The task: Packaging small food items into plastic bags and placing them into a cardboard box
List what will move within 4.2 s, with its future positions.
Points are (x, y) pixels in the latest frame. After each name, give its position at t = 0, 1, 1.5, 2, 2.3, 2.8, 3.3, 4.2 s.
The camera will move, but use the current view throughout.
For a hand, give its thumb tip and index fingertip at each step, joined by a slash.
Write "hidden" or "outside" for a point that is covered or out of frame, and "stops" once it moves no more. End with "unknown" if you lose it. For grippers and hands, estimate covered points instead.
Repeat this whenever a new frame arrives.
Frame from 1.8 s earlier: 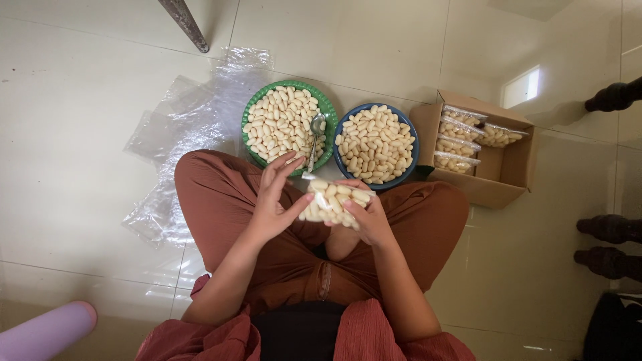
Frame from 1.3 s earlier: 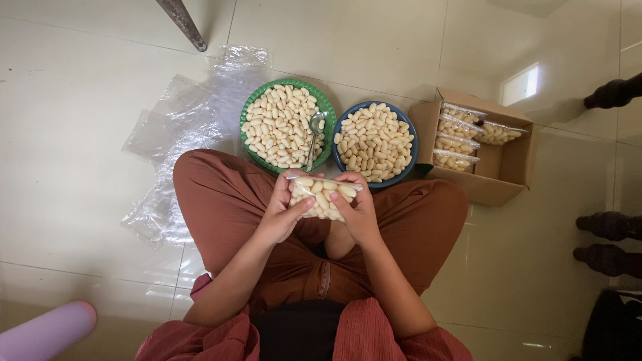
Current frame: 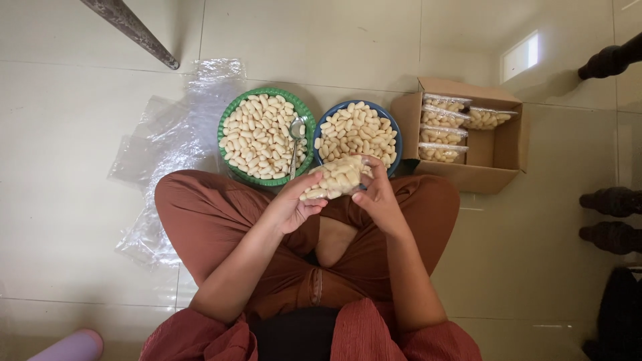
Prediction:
filled clear snack bag: (336, 178) (429, 159) (483, 139) (477, 131) (468, 130) (473, 128) stops
left hand: (322, 172)/(322, 181) (429, 170)/(433, 148) (478, 137)/(482, 133) (470, 150)/(475, 148) (467, 157)/(471, 155) (467, 160)/(468, 159) (463, 163)/(465, 161) (458, 168)/(461, 167)
right hand: (349, 194)/(361, 162) (436, 168)/(453, 141) (495, 141)/(501, 130) (497, 124)/(499, 120) (470, 144)/(491, 115) (468, 138)/(492, 114) (465, 142)/(488, 117) (468, 134)/(475, 117)

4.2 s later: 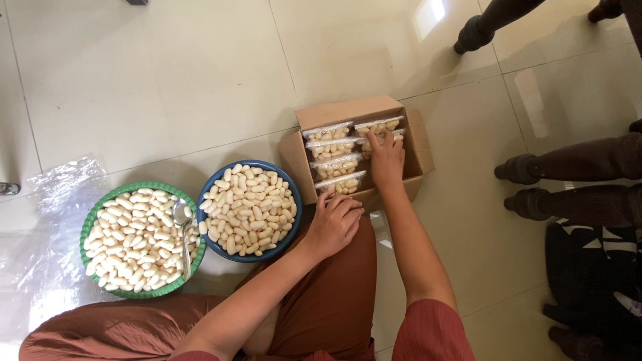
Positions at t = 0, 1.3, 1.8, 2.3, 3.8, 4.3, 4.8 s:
filled clear snack bag: (377, 142) (384, 132) stops
empty clear plastic bag: hidden hidden hidden hidden (53, 258) (50, 243) (76, 282)
left hand: (358, 215)/(361, 212) (192, 230)/(193, 223) (139, 224)/(133, 218) (100, 249)/(101, 249) (81, 270)/(44, 250) (70, 255)/(60, 243) (94, 312)/(87, 307)
right hand: (371, 153)/(370, 136) (309, 235)/(305, 233) (133, 277)/(114, 277) (142, 270)/(126, 271) (122, 278)/(101, 282) (124, 277)/(106, 280) (142, 271)/(131, 239)

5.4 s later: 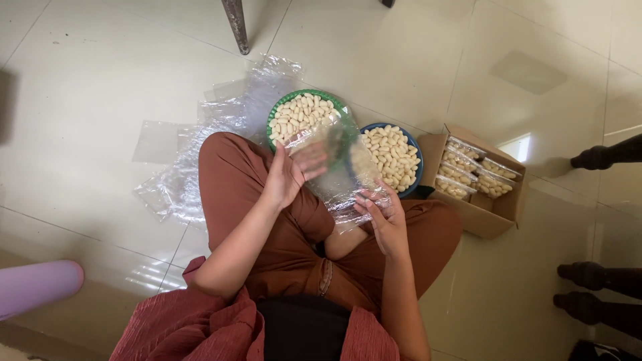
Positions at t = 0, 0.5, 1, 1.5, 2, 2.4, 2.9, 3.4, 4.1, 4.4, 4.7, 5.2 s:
empty clear plastic bag: (339, 170) (316, 162) (339, 190) (358, 211) (354, 222) (363, 210) (361, 216) (351, 213) (345, 216) (353, 220) (352, 233) (357, 241)
left hand: (278, 140)/(303, 138) (283, 145)/(288, 139) (307, 167)/(309, 157) (319, 198)/(306, 173) (359, 235)/(358, 215) (346, 221)/(352, 217) (342, 235)/(352, 231) (343, 226)/(343, 209) (327, 210)/(316, 201) (336, 233)/(341, 226) (347, 258)/(353, 255) (352, 259)/(372, 256)
right hand: (369, 203)/(380, 181) (378, 222)/(385, 200) (356, 227)/(358, 216) (398, 212)/(417, 196) (360, 210)/(358, 204) (375, 216)/(372, 216) (379, 224)/(387, 209) (368, 224)/(372, 226) (356, 227)/(357, 233) (367, 218)/(378, 218) (356, 220)/(361, 211) (351, 212)/(348, 202)

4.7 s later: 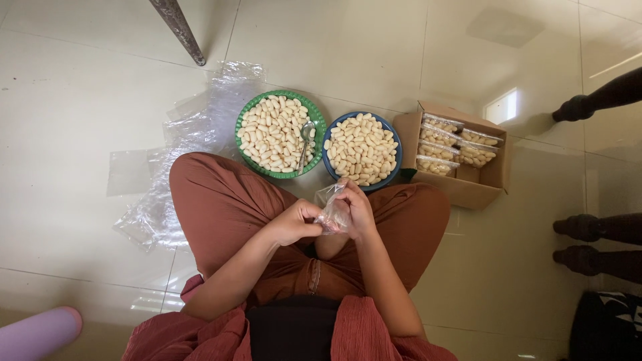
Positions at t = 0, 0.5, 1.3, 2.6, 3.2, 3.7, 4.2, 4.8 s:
empty clear plastic bag: (333, 209) (339, 215) (321, 184) (355, 221) (342, 227) (325, 161) (321, 202) (319, 195)
left hand: (331, 234)/(336, 230) (334, 233)/(352, 227) (317, 204)/(328, 162) (335, 204)/(335, 196) (339, 217)/(330, 207) (309, 172)/(305, 178) (316, 189)/(307, 160) (308, 172)/(308, 173)
right hand: (336, 194)/(340, 185) (331, 188)/(327, 178) (358, 171)/(347, 168) (376, 184)/(355, 187) (350, 190)/(356, 201) (344, 189)/(354, 176) (348, 197)/(345, 192) (343, 197)/(360, 175)

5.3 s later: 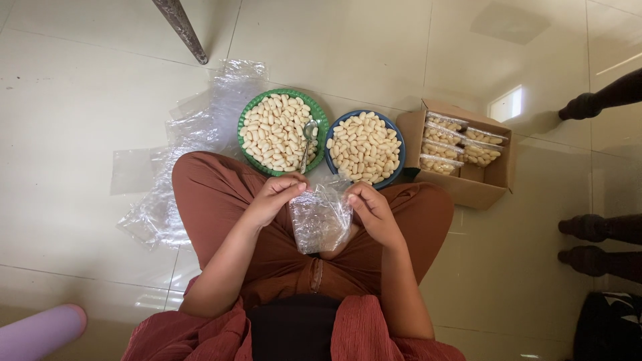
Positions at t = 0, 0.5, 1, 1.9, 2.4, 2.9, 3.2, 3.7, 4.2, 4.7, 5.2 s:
empty clear plastic bag: (321, 215) (336, 194) (329, 224) (330, 189) (330, 192) (327, 201) (334, 202) (330, 212) (347, 193) (342, 171) (330, 161)
left hand: (305, 186)/(299, 200) (298, 174)/(305, 191) (334, 193)/(334, 177) (323, 179)/(316, 182) (317, 175)/(312, 179) (320, 177)/(312, 181) (312, 173)/(309, 183) (312, 175)/(313, 181) (321, 196)/(320, 199) (342, 207)/(316, 171) (302, 182)/(304, 176)
right hand: (351, 195)/(345, 203) (344, 193)/(366, 159) (333, 218)/(340, 172) (335, 205)/(349, 193) (350, 204)/(357, 185) (347, 205)/(341, 194) (359, 195)/(351, 197) (355, 202)/(355, 195) (379, 182)/(375, 176) (366, 178)/(363, 163) (354, 178)/(363, 161)

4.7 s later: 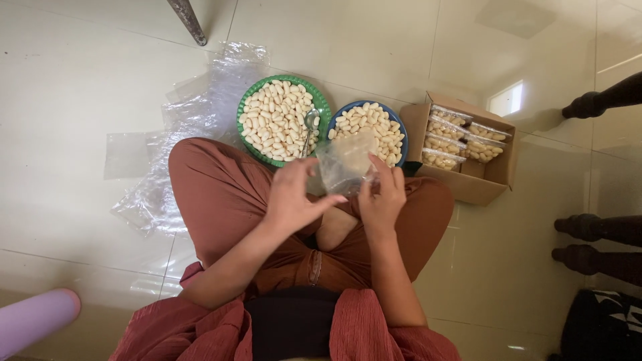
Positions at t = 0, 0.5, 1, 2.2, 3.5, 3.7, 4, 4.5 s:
empty clear plastic bag: (346, 163) (334, 153) (329, 157) (320, 170) (259, 129) (266, 130) stops
left hand: (345, 200)/(319, 163) (304, 173)/(306, 167) (325, 179)/(319, 184) (326, 205)/(307, 146) (282, 145)/(229, 99) (286, 150)/(242, 107) stops
right hand: (371, 172)/(369, 156) (358, 171)/(368, 153) (356, 169)/(360, 157) (342, 188)/(342, 155) (305, 149)/(310, 141) (301, 151)/(311, 151) (309, 145)/(316, 146) (324, 122)/(321, 122)

